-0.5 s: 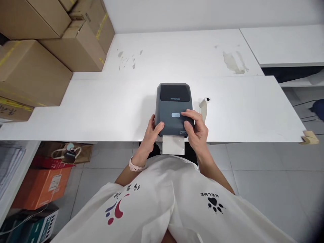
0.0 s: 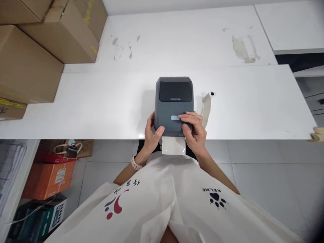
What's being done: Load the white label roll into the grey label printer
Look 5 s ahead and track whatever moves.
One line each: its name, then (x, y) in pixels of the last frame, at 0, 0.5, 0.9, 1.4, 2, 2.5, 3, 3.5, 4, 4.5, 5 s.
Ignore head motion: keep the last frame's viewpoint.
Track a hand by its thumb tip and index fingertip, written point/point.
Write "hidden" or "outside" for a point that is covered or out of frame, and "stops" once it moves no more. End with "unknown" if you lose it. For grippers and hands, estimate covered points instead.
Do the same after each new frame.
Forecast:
grey label printer: (175, 107) (173, 109) (173, 108) (173, 108) (173, 91) stops
large white label roll: (172, 102) (172, 102) (172, 102) (172, 102) (172, 102) (171, 102) (195, 90) (204, 65) (202, 72) stops
small white label roll: (209, 97) (209, 97) (209, 97) (209, 97) (209, 97) (209, 97) (209, 97) (209, 97) (209, 97) (203, 111) (167, 108)
left hand: (163, 124)/(156, 111) (170, 147)/(165, 154) (152, 131)/(155, 137) (156, 131)/(152, 114) (159, 107)/(155, 94) (156, 108)/(157, 99) stops
right hand: (184, 124)/(180, 120) (185, 125)/(182, 119) (174, 126)/(172, 122) (185, 136)/(195, 118) (212, 25)/outside (166, 102)/(161, 89) (202, 99)/(193, 57) (200, 73)/(198, 54) (207, 97)/(205, 89) (197, 110)/(197, 104) (170, 104)/(166, 97)

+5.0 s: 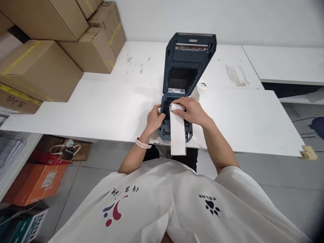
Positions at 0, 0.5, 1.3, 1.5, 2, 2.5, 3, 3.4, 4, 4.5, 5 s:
grey label printer: (177, 100) (177, 100) (177, 100) (177, 100) (177, 100) (179, 114) (178, 114) (179, 114) (177, 114) (179, 102) (177, 99)
small white label roll: (177, 107) (172, 113) (175, 112) (175, 112) (175, 114) hidden hidden hidden hidden (175, 114) (174, 113)
left hand: (162, 115)/(162, 106) (166, 113)/(162, 106) (169, 112)/(164, 104) (170, 112)/(164, 104) (174, 132)/(159, 115) (155, 119)/(157, 115) (170, 129)/(162, 116) (173, 142)/(172, 153) (155, 129)/(157, 143) (164, 114)/(161, 106) (165, 114)/(164, 101)
right hand: (174, 111)/(171, 105) (174, 128)/(169, 126) (178, 131)/(171, 130) (177, 133)/(170, 131) (217, 61)/(222, 46) (196, 114)/(184, 113) (189, 125)/(179, 119) (189, 125)/(180, 119) (181, 133)/(178, 123) (218, 68)/(231, 30) (177, 102)/(174, 103)

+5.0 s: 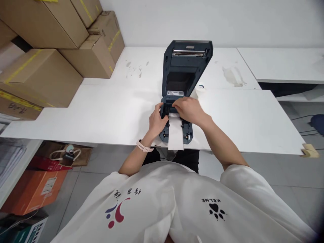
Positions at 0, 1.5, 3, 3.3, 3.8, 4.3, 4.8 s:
grey label printer: (177, 102) (177, 102) (177, 103) (176, 103) (176, 102) (179, 114) (178, 117)
large white label roll: (199, 90) (201, 89) (175, 112) (175, 112) (175, 112) hidden hidden
small white label roll: (174, 115) (208, 105) stops
left hand: (165, 116)/(164, 104) (164, 116)/(163, 103) (162, 116)/(163, 104) (162, 116)/(163, 104) (171, 134)/(159, 118) (154, 127)/(152, 119) (167, 129)/(159, 120)
right hand: (176, 105)/(173, 106) (197, 94)/(200, 84) (169, 141)/(163, 130) (169, 140)/(162, 129) (207, 82)/(210, 63) (215, 100)/(191, 99) (186, 131)/(194, 117)

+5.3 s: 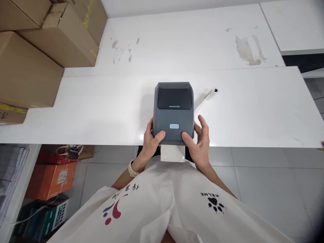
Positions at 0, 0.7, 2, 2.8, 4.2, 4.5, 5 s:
grey label printer: (174, 113) (173, 117) (176, 114) (174, 94) stops
small white label roll: (213, 92) (213, 92) (213, 92) (213, 92) (213, 92) (231, 92) (168, 115)
left hand: (165, 129)/(158, 115) (169, 153)/(158, 160) (161, 137)/(151, 109) (156, 115)/(156, 104) stops
right hand: (182, 133)/(199, 115) (183, 134)/(196, 117) (189, 135)/(205, 110) (168, 91)/(168, 77) (217, 93)/(214, 83) (223, 99)/(209, 91) (169, 117)/(162, 110)

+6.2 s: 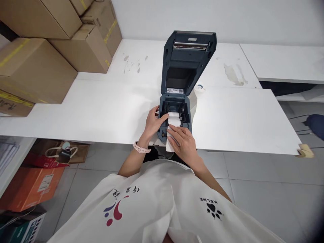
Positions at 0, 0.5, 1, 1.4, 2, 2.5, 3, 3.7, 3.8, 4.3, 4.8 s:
grey label printer: (176, 100) (176, 102) (176, 117) (178, 118) (178, 118) (178, 117) (180, 112) (178, 101) (178, 102) (175, 99) (174, 99)
small white label roll: (174, 115) (173, 117) hidden hidden hidden hidden (177, 119) (175, 114) (175, 115) (216, 111) (200, 111)
left hand: (167, 115)/(162, 107) (170, 132)/(158, 117) (162, 121)/(159, 115) (171, 129)/(163, 116) (174, 149)/(167, 157) (150, 129)/(152, 136) (155, 123)/(156, 112) (168, 115)/(161, 96) (168, 115)/(159, 96) (166, 115)/(154, 98) (162, 117)/(160, 99)

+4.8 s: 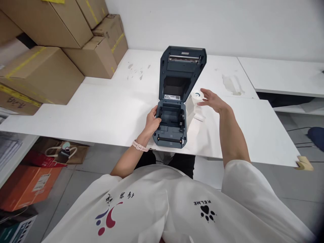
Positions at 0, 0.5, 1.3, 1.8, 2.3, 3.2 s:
grey label printer: (173, 105) (174, 106) (173, 106) (173, 106) (173, 106) (173, 120)
large white label roll: (196, 98) (199, 99) (168, 116) (169, 116) (171, 116) hidden
left hand: (161, 121)/(160, 104) (160, 121)/(159, 105) (161, 121)/(160, 105) (166, 121)/(158, 108) (168, 131)/(157, 115) (162, 126)/(154, 115)
right hand: (197, 105)/(199, 91) (197, 104)/(187, 96) (167, 135)/(162, 128) (167, 141)/(161, 134) (212, 43)/(207, 37) (182, 134)/(172, 123)

